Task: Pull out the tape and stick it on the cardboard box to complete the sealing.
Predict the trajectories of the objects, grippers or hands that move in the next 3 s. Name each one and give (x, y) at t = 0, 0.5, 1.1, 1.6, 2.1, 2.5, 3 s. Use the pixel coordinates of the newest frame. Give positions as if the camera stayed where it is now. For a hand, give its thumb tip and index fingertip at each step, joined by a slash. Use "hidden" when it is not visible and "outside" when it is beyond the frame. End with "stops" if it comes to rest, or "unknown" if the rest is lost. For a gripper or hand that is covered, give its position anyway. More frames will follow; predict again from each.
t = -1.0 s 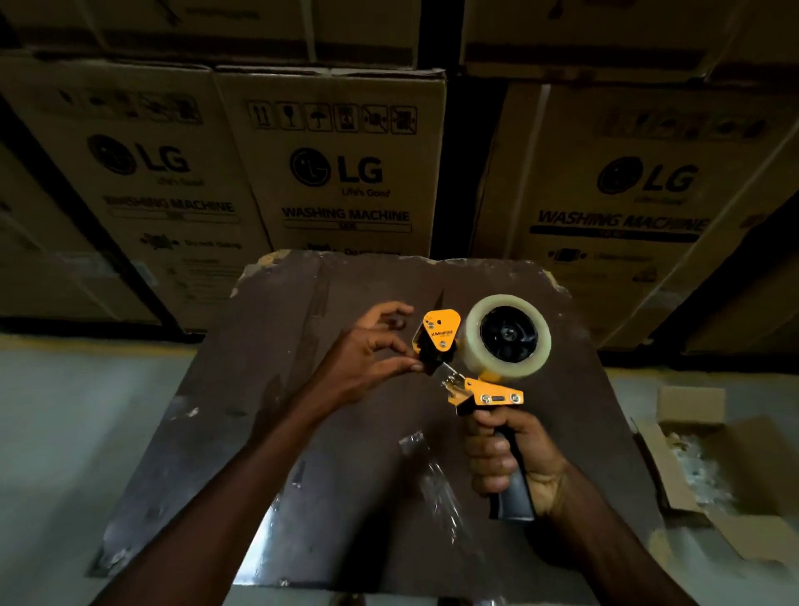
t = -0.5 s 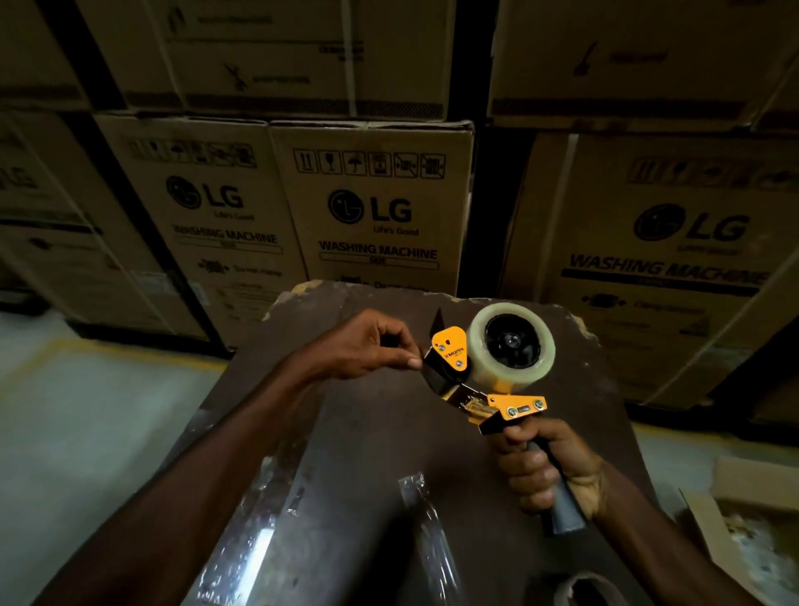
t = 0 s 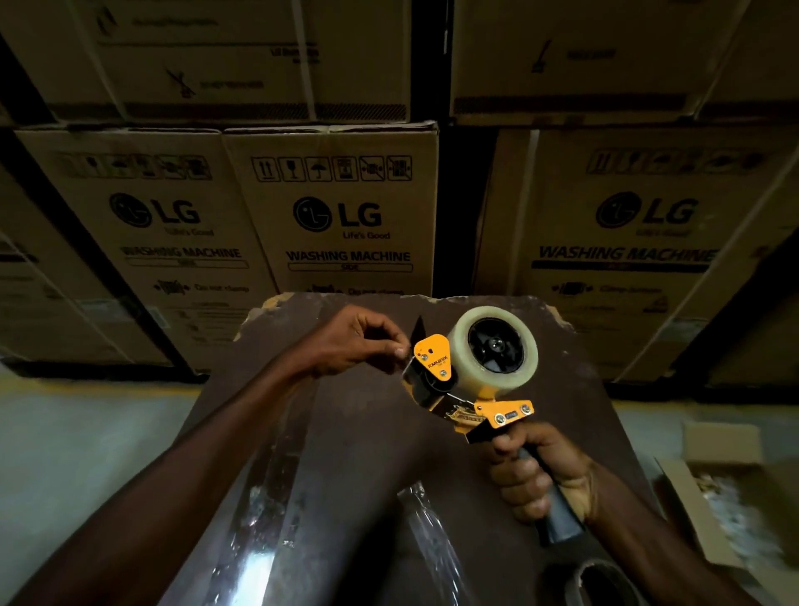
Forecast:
orange and black tape dispenser with clear tape roll: hidden hidden hidden (467, 376) (466, 393) (458, 427) (453, 434)
left hand: (401, 353)/(409, 347) (412, 342)/(391, 340) (401, 347)/(404, 337) (399, 351)/(415, 335) (377, 356)/(389, 337) (382, 413)/(390, 402) (384, 421)/(393, 413)

